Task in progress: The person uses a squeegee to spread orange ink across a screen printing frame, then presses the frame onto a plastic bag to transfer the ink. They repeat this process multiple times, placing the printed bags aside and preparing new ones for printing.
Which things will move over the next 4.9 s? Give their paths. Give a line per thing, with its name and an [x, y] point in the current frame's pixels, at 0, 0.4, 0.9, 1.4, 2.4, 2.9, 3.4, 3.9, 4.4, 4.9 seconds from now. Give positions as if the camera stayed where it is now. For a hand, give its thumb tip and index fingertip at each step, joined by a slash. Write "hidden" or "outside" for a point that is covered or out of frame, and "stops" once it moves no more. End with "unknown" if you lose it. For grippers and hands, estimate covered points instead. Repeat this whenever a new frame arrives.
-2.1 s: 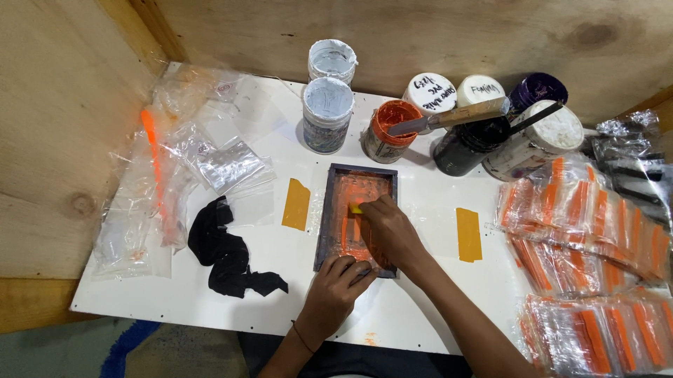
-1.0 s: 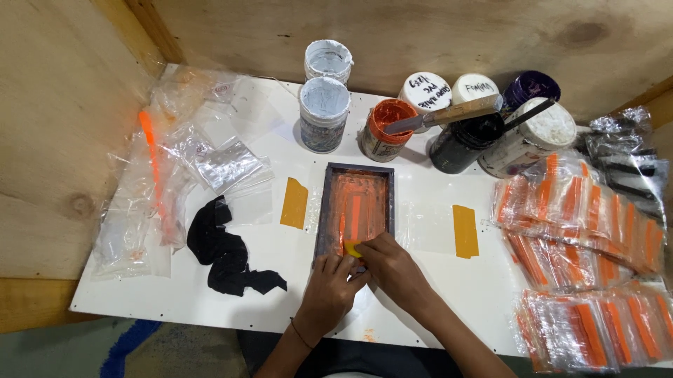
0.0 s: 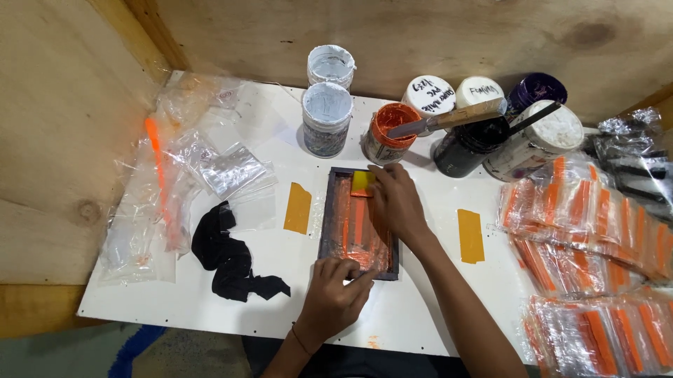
screen printing frame with orange ink: [360, 223] [359, 223] [359, 222] [361, 222] [362, 221] [372, 221] [411, 217] [391, 223] stops
small yellow squeegee: [362, 184] [363, 183] [363, 183] [365, 183] [366, 182] [375, 180] [417, 178] [394, 184] stops
left hand: [367, 280]/[376, 268] [310, 223]/[320, 209] [313, 216]/[320, 203] stops
right hand: [373, 186]/[371, 166] [398, 207]/[400, 193] [390, 212]/[396, 195] [391, 214]/[398, 197] [392, 214]/[398, 198] [403, 212]/[410, 193] [440, 213]/[445, 197] [420, 215]/[427, 198] stops

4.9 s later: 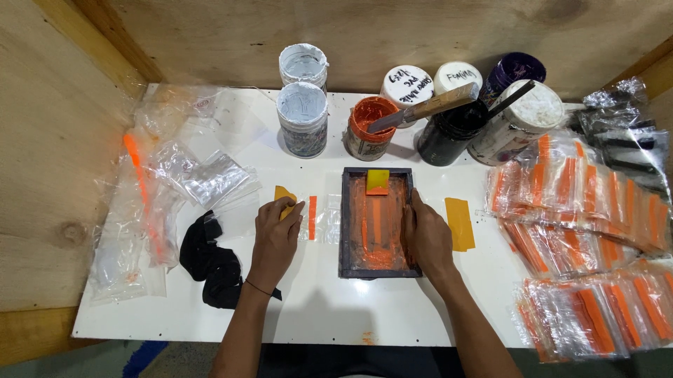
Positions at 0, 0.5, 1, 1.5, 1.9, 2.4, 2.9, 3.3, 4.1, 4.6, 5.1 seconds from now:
small yellow squeegee: [377, 182] [377, 182] [377, 182] [375, 182] [375, 185] [374, 196] [373, 208] [374, 221] [375, 251] [383, 214] [376, 182]
left hand: [299, 218]/[303, 204] [298, 219]/[303, 203] [298, 218]/[304, 200] [347, 249]/[357, 235] [386, 285]/[391, 275] [376, 277]/[388, 274] [379, 277]/[390, 274] [382, 279]/[390, 273] [384, 278]/[389, 276] [378, 277]/[388, 276] [365, 275]/[379, 269]
right hand: [408, 209]/[413, 193] [406, 209]/[413, 193] [406, 205]/[419, 189] [383, 180]/[377, 163] [380, 182]/[378, 169] [384, 205]/[376, 194] [380, 216]/[374, 206] [379, 229]/[375, 222] [381, 265]/[375, 254] [393, 217]/[386, 209] [385, 183]/[382, 167]

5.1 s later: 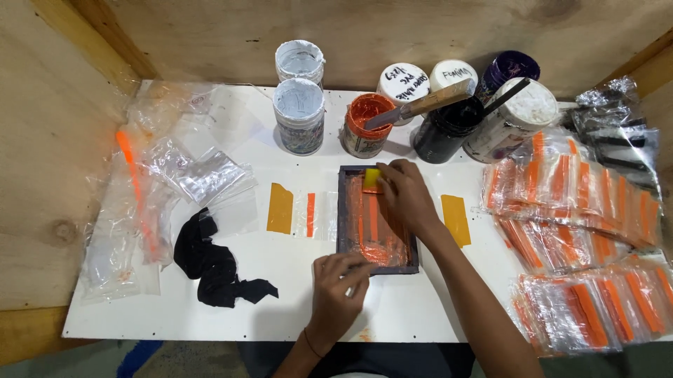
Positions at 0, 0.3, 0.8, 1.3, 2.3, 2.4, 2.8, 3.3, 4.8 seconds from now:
screen printing frame with orange ink: [376, 218] [376, 218] [378, 220] [377, 218] [377, 218] [378, 218] [379, 217] [379, 217] [417, 222]
small yellow squeegee: [372, 180] [375, 179] [375, 179] [375, 179] [376, 177] [377, 177] [378, 176] [378, 175] [416, 180]
left hand: [361, 272]/[375, 266] [317, 226]/[326, 216] [298, 211]/[306, 197] [298, 210]/[302, 194] [298, 209]/[294, 202] [297, 210]/[293, 199] [298, 210]/[293, 198] [297, 208]/[294, 198] [301, 209]/[303, 204]
right hand: [381, 180]/[379, 164] [412, 194]/[412, 181] [402, 205]/[411, 188] [402, 205]/[410, 188] [403, 206]/[410, 189] [403, 206]/[411, 190] [404, 207]/[410, 189] [404, 204]/[411, 187] [447, 208]/[452, 193]

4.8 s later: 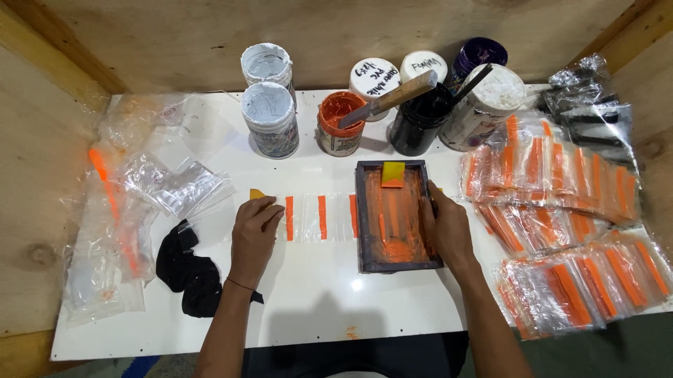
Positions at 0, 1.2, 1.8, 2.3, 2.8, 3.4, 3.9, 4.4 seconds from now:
small yellow squeegee: [392, 174] [392, 175] [392, 175] [390, 175] [389, 179] [390, 193] [389, 198] [391, 199]
left hand: [280, 213]/[282, 207] [277, 213]/[281, 206] [280, 210]/[282, 201] [284, 210]/[286, 201] [310, 221]/[316, 216] [386, 269]/[398, 266] stops
right hand: [424, 199]/[429, 183] [418, 199]/[429, 185] [427, 189]/[426, 176] [396, 173]/[391, 163] [393, 178]/[389, 168] [399, 203]/[392, 192] stops

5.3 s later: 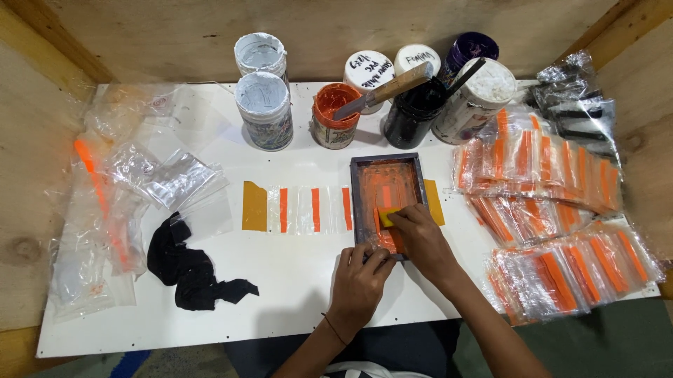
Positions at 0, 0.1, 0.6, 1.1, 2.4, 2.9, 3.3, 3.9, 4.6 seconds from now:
small yellow squeegee: [388, 217] [388, 221] [391, 236] [398, 203] [386, 168] [386, 168] [386, 168] [389, 166] [391, 167]
left hand: [387, 261]/[393, 256] [387, 261]/[394, 254] [388, 262]/[394, 254] [381, 260]/[391, 257] [308, 215]/[310, 213] [267, 191]/[269, 186] stops
right hand: [392, 235]/[387, 215] [394, 238]/[387, 217] [398, 246]/[388, 232] [396, 209]/[394, 216] [414, 175]/[420, 159] [415, 177]/[418, 162] [416, 175]/[420, 160] stops

